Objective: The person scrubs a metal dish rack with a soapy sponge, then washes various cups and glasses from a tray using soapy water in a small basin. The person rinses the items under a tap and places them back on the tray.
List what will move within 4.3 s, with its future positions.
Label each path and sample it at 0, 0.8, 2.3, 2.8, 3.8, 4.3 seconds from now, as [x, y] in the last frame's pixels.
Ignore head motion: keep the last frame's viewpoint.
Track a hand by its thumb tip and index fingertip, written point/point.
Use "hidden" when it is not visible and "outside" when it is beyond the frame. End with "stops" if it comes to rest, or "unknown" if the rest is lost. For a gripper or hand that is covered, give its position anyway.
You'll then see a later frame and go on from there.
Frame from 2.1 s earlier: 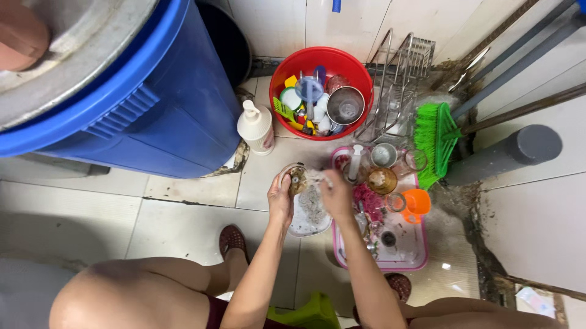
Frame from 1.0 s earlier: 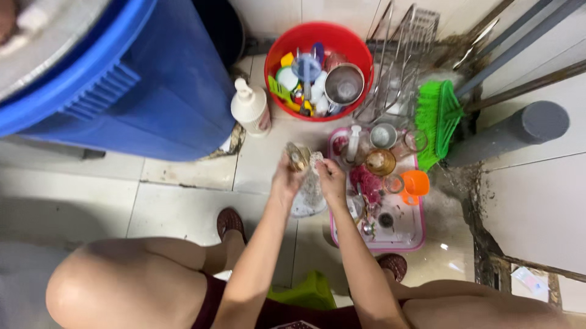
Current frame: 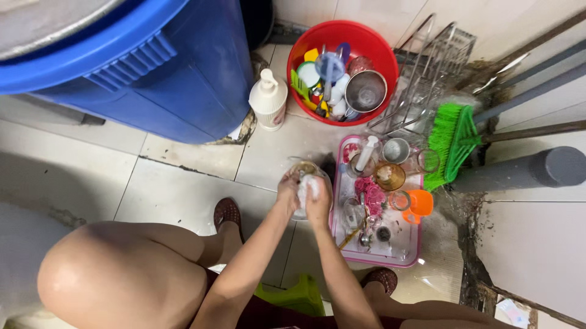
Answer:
soapy white scrubbing cloth: [309, 186] [331, 195] [322, 206] [327, 215] [328, 203] [316, 186]
small brown-stained glass cup: [305, 173] [316, 190] hidden hidden hidden hidden
clear drinking glass: [361, 164] [361, 164] [361, 164] [371, 169] [319, 165] [303, 197]
left hand: [298, 171]/[300, 168] [314, 191]/[317, 187] [330, 157]/[334, 157] [357, 161]/[356, 157] [313, 167]/[314, 154] [309, 177]/[311, 176]
right hand: [310, 186]/[315, 179] [334, 184]/[333, 186] [334, 196]/[323, 192] [338, 207]/[335, 202] [334, 186]/[324, 188] [308, 211]/[319, 190]

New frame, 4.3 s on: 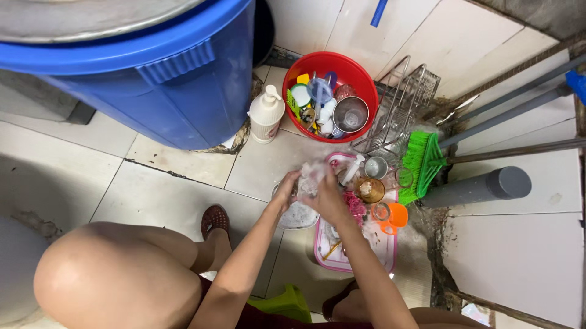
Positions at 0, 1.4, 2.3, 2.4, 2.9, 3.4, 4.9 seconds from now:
soapy white scrubbing cloth: [312, 177] [310, 190] [314, 188] stops
clear drinking glass: [300, 186] [304, 193] [309, 191] [310, 191] stops
left hand: [301, 174]/[302, 175] [308, 172]/[311, 176] [310, 170]/[317, 176] [306, 172]/[312, 171] [311, 175]/[316, 172] [314, 176]/[323, 180] [312, 176]/[314, 179]
right hand: [304, 200]/[315, 181] [305, 209]/[305, 200] [313, 202]/[310, 191] [304, 196]/[303, 200] [306, 201]/[307, 197] [310, 198]/[313, 185] [309, 195]/[307, 187]

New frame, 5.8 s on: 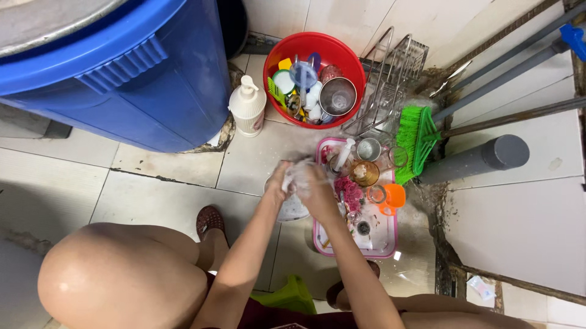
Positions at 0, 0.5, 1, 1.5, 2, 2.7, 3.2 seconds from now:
soapy white scrubbing cloth: [301, 175] [303, 173] [309, 174] [322, 174] [340, 168] [317, 174] [319, 173]
clear drinking glass: [295, 177] [298, 174] [303, 168] [307, 165] [328, 162] [309, 157] [306, 169]
left hand: [289, 161]/[297, 163] [291, 157]/[302, 158] [300, 156]/[310, 155] [308, 162]/[313, 149] [303, 160]/[315, 172] [300, 154]/[306, 152] [310, 169]/[306, 176]
right hand: [301, 189]/[301, 171] [304, 178]/[313, 167] [310, 176]/[312, 164] [314, 172]/[315, 162] [335, 169]/[342, 161] [305, 181]/[315, 163] [316, 177]/[324, 159]

